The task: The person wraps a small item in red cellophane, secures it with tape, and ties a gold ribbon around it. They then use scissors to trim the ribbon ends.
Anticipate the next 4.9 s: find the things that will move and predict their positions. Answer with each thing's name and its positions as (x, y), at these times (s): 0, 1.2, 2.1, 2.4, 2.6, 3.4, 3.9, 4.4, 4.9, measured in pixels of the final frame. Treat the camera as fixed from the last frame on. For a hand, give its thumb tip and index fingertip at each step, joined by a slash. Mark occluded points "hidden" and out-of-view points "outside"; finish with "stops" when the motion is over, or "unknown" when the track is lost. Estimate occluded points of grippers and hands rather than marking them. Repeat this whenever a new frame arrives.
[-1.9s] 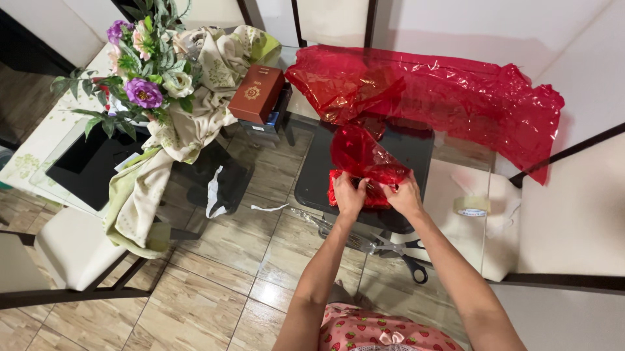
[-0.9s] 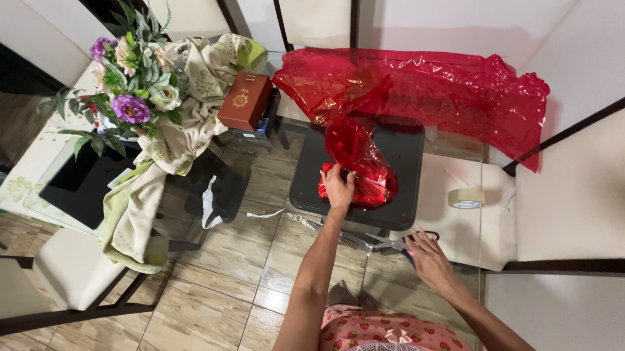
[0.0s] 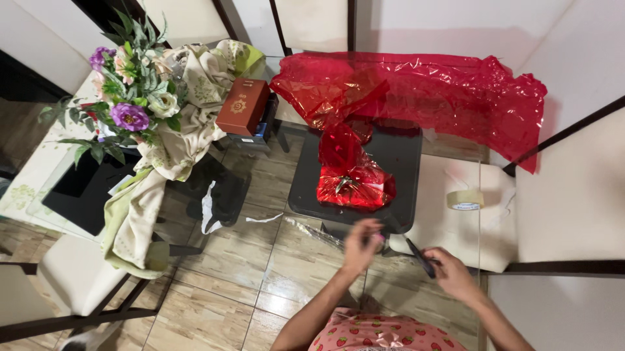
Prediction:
black-handled scissors: (418, 254) (452, 206) (418, 185) (412, 181) (402, 179) (393, 176) (389, 175) (374, 174) (370, 176)
left hand: (381, 234)/(377, 219) (365, 186)/(364, 180) (379, 181)/(384, 170) (374, 162)/(374, 155) (366, 161)/(362, 161) (367, 180)/(361, 175) (369, 167)/(365, 167) (368, 162)/(367, 162) (363, 158)/(360, 158)
right hand: (429, 264)/(422, 255) (446, 199)/(440, 198) (409, 181)/(409, 178) (402, 175)/(402, 171) (387, 176)/(392, 173) (381, 178)/(385, 175) (381, 174)/(381, 173) (363, 172)/(366, 172) (363, 166)/(363, 177)

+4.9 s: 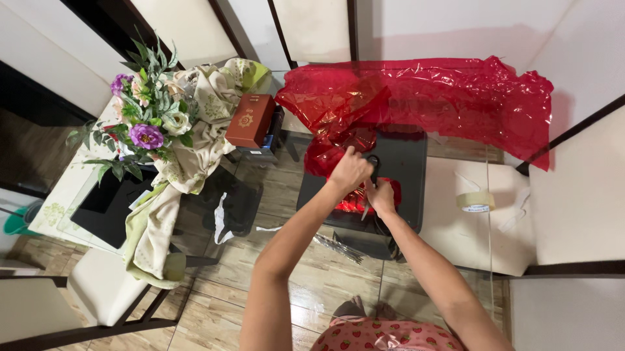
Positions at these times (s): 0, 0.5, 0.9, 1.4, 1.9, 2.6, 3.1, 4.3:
black-handled scissors: (371, 188) (373, 196) (373, 197) (375, 197) (376, 204) (386, 198) (429, 192) (395, 200)
left hand: (364, 171)/(362, 171) (361, 195)/(340, 182) (362, 186)/(346, 183) (351, 184)/(346, 181) (352, 181)/(349, 176) (353, 180)/(350, 175) (350, 184)/(348, 182) (345, 201)/(334, 184)
right hand: (366, 179)/(367, 189) (369, 179)/(369, 192) (371, 182)/(369, 192) (369, 182)/(368, 193) (368, 177)/(369, 193) (385, 173)/(386, 192) (427, 164)/(423, 184) (379, 206)/(396, 201)

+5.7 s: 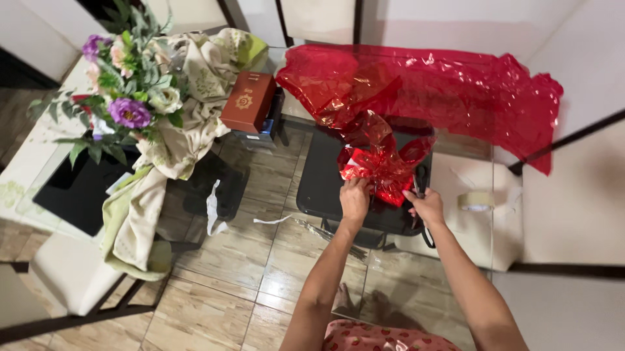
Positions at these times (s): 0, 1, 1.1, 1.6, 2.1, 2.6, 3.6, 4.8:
black-handled scissors: (422, 200) (418, 217) (404, 202) (384, 188) (384, 185) (387, 185) (388, 183) (414, 220)
left hand: (370, 185)/(367, 178) (366, 187)/(364, 187) (367, 190)/(365, 191) (369, 191)/(370, 194) (364, 198)/(362, 188) (372, 182)/(371, 182) (372, 179)/(371, 180) (376, 177)/(367, 169)
right hand: (405, 192)/(413, 194) (404, 217)/(409, 207) (392, 202)/(398, 196) (376, 193)/(379, 182) (366, 183)/(380, 181) (367, 183)/(384, 184) (368, 181)/(384, 182) (395, 220)/(416, 225)

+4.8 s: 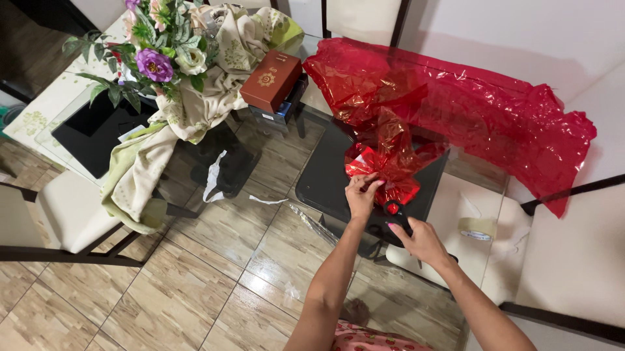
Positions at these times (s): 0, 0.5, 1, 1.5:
left hand: (381, 181)/(374, 172) (365, 185)/(364, 181) (373, 190)/(360, 176) (382, 182)/(373, 171)

